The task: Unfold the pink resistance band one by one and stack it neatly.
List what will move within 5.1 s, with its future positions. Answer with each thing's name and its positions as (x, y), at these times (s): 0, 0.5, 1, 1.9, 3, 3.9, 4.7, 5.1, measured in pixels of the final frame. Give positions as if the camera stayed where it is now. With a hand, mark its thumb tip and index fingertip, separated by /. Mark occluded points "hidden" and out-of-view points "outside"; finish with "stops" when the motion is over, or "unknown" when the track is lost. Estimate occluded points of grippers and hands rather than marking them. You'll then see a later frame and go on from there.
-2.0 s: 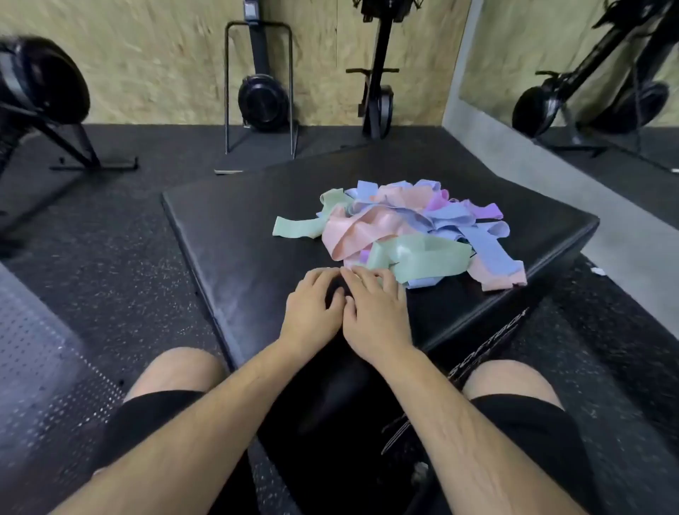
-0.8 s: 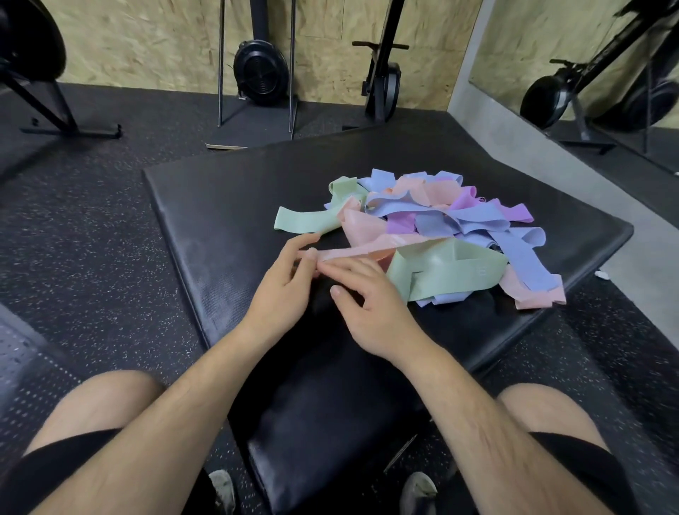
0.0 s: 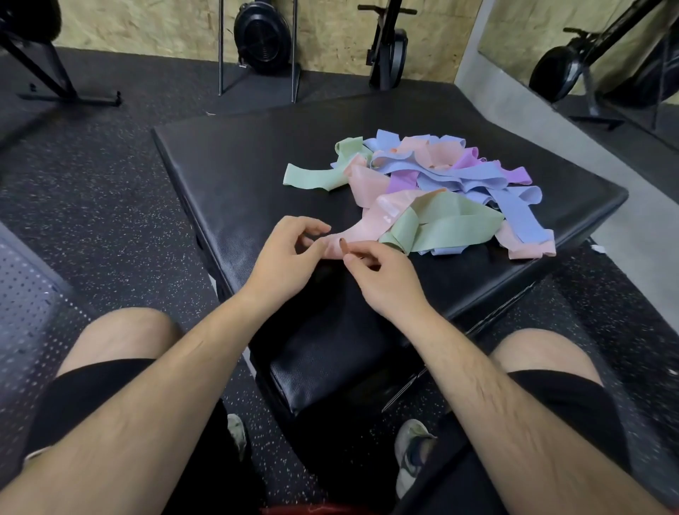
pink resistance band: (369, 224) (381, 221) (358, 241) (335, 266) (316, 237) (349, 272) stops
left hand: (324, 241)/(331, 231) (354, 249)/(365, 238) (326, 255)/(342, 248) (340, 232)/(347, 220) (245, 177)/(244, 191) (255, 240)/(249, 251) (287, 238)/(283, 237) (351, 241)/(355, 235)
right hand: (349, 254)/(341, 248) (362, 256)/(358, 258) (371, 227)/(371, 226) (357, 247)/(353, 212) (369, 291)/(362, 273) (428, 277)/(428, 265) (403, 252)/(397, 248) (413, 234)/(401, 226)

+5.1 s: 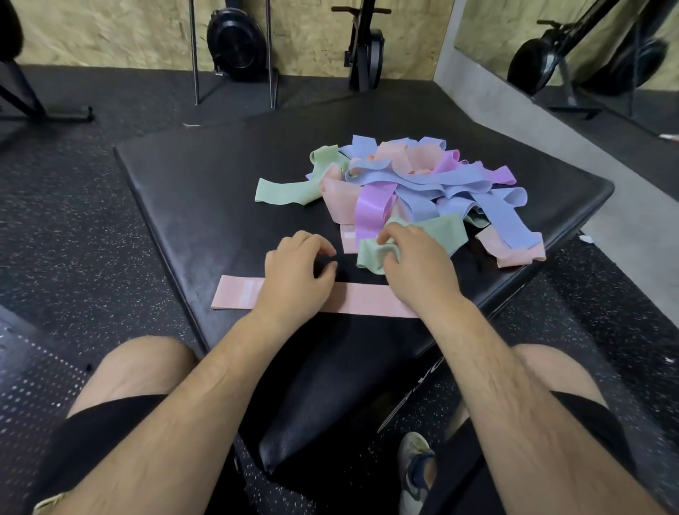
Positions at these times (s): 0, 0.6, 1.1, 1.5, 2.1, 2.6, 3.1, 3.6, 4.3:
pink resistance band: (348, 239) (348, 239) (358, 238) (336, 224) (273, 238) (254, 199) (237, 192) (318, 286) (330, 296)
green resistance band: (414, 239) (410, 220) (394, 247) stops
left hand: (329, 262)/(332, 255) (353, 251)/(359, 243) (344, 232)/(346, 235) (319, 230)/(319, 235) (248, 240)/(251, 216) (176, 202)/(168, 175) (161, 198)/(143, 173) (222, 265)/(217, 253) (238, 279)/(235, 263)
right hand: (395, 249)/(381, 241) (406, 245)/(404, 219) (383, 244)/(367, 241) (369, 241)/(373, 238) (294, 236)/(280, 213) (300, 206)/(295, 206) (312, 186)/(309, 198) (394, 284)/(391, 263) (421, 291)/(412, 265)

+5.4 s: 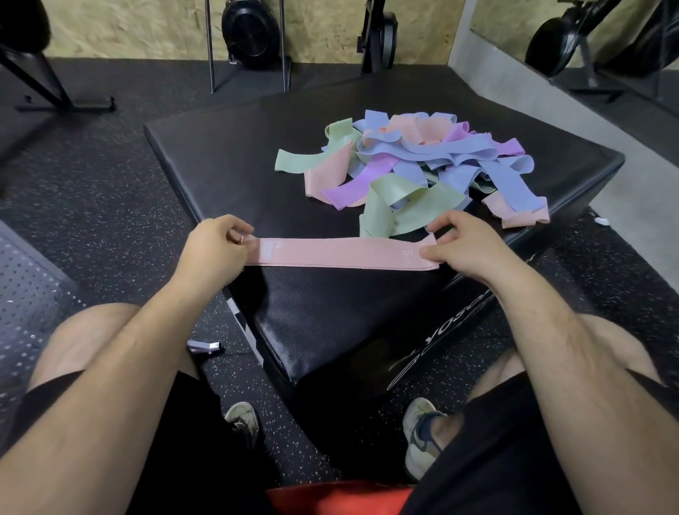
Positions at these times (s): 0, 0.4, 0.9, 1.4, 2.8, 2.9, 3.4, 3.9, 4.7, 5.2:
pink resistance band: (339, 253) (346, 236) stops
pink resistance band: (328, 173) (328, 173) (328, 173) (328, 173) (326, 191) (339, 201) (343, 217) (330, 211) (310, 206) (342, 216)
green resistance band: (406, 205) (406, 205) (406, 205) (411, 190) (418, 191) stops
left hand: (249, 240)/(253, 234) (337, 250)/(352, 243) (358, 255)/(366, 252) (357, 242)/(365, 237) (307, 196)/(312, 184) (310, 199)/(303, 167) (326, 209)/(335, 196) (319, 210)/(319, 198) (286, 182)/(284, 182) (267, 183)/(265, 186)
right hand: (424, 252)/(427, 233) (383, 229)/(374, 224) (359, 229)/(374, 226) (395, 211)/(392, 199) (341, 186)/(334, 188) (347, 189)/(340, 187) (351, 224)/(351, 227) (342, 203)/(351, 175) (334, 245)/(341, 241) (426, 256)/(420, 247)

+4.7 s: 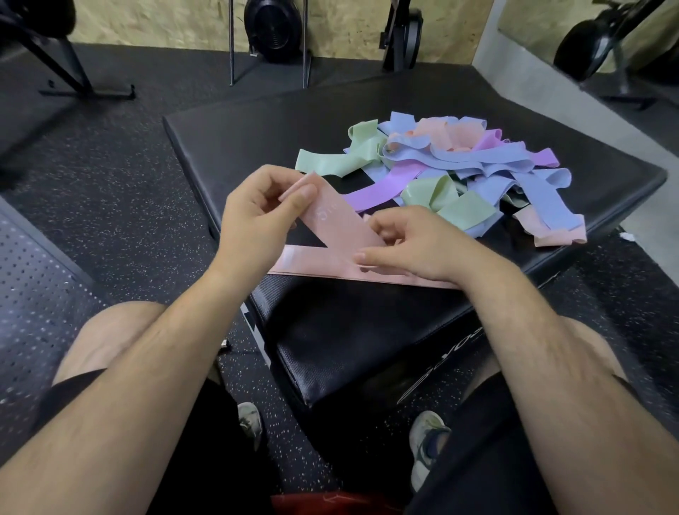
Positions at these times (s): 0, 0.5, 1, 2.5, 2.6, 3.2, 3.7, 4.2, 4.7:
pink resistance band: (342, 225) (378, 238) (368, 277) (454, 271) stops
pink resistance band: (550, 230) (550, 230) (550, 230) (550, 230) (550, 230) (546, 225) (488, 235) (407, 275) (382, 242)
left hand: (310, 190)/(308, 190) (289, 189)/(288, 192) (266, 238)/(262, 242) (465, 262)/(463, 252) (488, 267)/(486, 252) (495, 248)/(499, 218) (471, 181)/(473, 144) (368, 233)/(379, 231) (357, 222)/(364, 218)
right hand: (357, 259)/(365, 255) (453, 275)/(447, 265) (458, 273)/(456, 263) (518, 248)/(510, 252) (527, 252)/(522, 245) (548, 216)/(527, 222) (486, 201)/(498, 189) (394, 245)/(393, 239) (368, 255)/(374, 254)

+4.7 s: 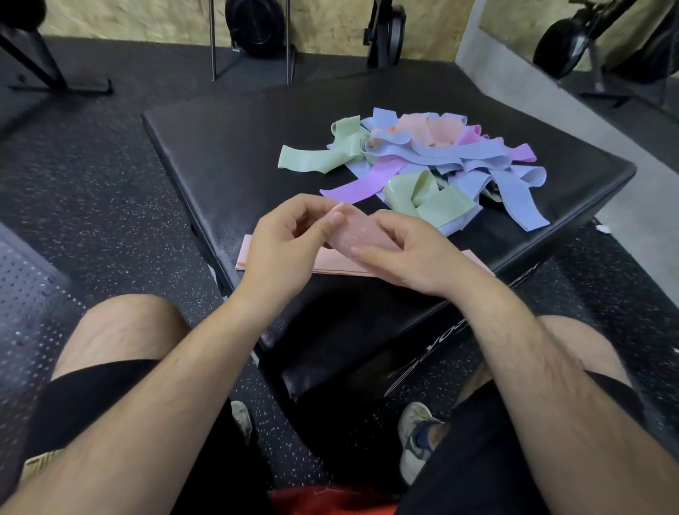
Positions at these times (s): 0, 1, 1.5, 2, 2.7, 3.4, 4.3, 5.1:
pink resistance band: (363, 236) (358, 250) (352, 258) (351, 257) (346, 263) stops
pink resistance band: (438, 130) (438, 130) (438, 130) (438, 130) (438, 130) (441, 126) (360, 150) (342, 204)
left hand: (338, 217)/(345, 213) (262, 224)/(262, 225) (257, 234)/(256, 240) (256, 244)/(261, 245) (427, 147)/(436, 143) (421, 106)/(427, 110) (341, 106)/(355, 111) (322, 195)/(327, 182)
right hand: (350, 250)/(356, 248) (448, 247)/(448, 239) (436, 256)/(442, 246) (437, 258)/(439, 262) (460, 158)/(453, 139) (454, 158)/(455, 143) (388, 177)/(384, 157) (364, 205)/(367, 194)

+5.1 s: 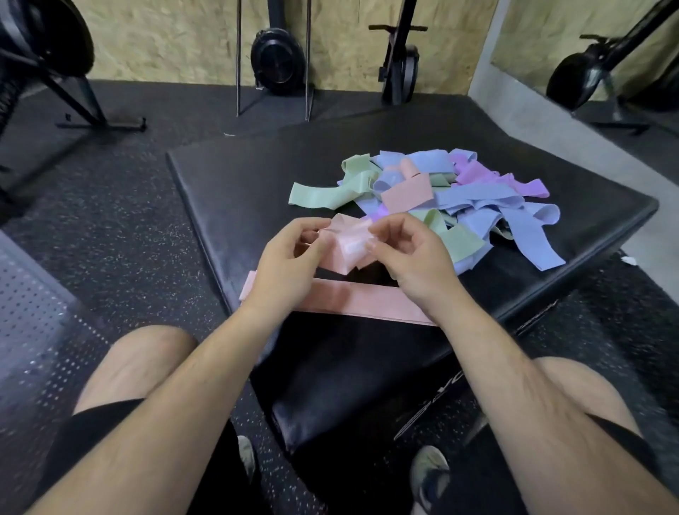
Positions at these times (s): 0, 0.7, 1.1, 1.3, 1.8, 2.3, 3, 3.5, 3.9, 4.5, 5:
pink resistance band: (347, 244) (344, 250) (346, 225) (353, 190) (363, 274) (358, 291) (357, 298) (357, 299) (361, 298) (386, 301) (386, 301)
left hand: (327, 236)/(333, 222) (333, 227)/(336, 228) (346, 170)/(348, 178) (375, 84)/(367, 97) (300, 174)/(301, 193) (246, 233)/(246, 252) (261, 264)/(256, 275) (259, 276)/(261, 281) (262, 275)/(265, 280) (392, 215)/(396, 205) (385, 192)/(402, 190)
right hand: (369, 245)/(372, 235) (357, 245)/(363, 230) (353, 186)/(345, 184) (365, 115)/(358, 123) (363, 290)/(371, 296) (441, 306)/(446, 309) (460, 304)/(447, 281) (456, 305)/(442, 304) (450, 291)/(436, 289) (425, 222)/(424, 213) (430, 221)/(430, 210)

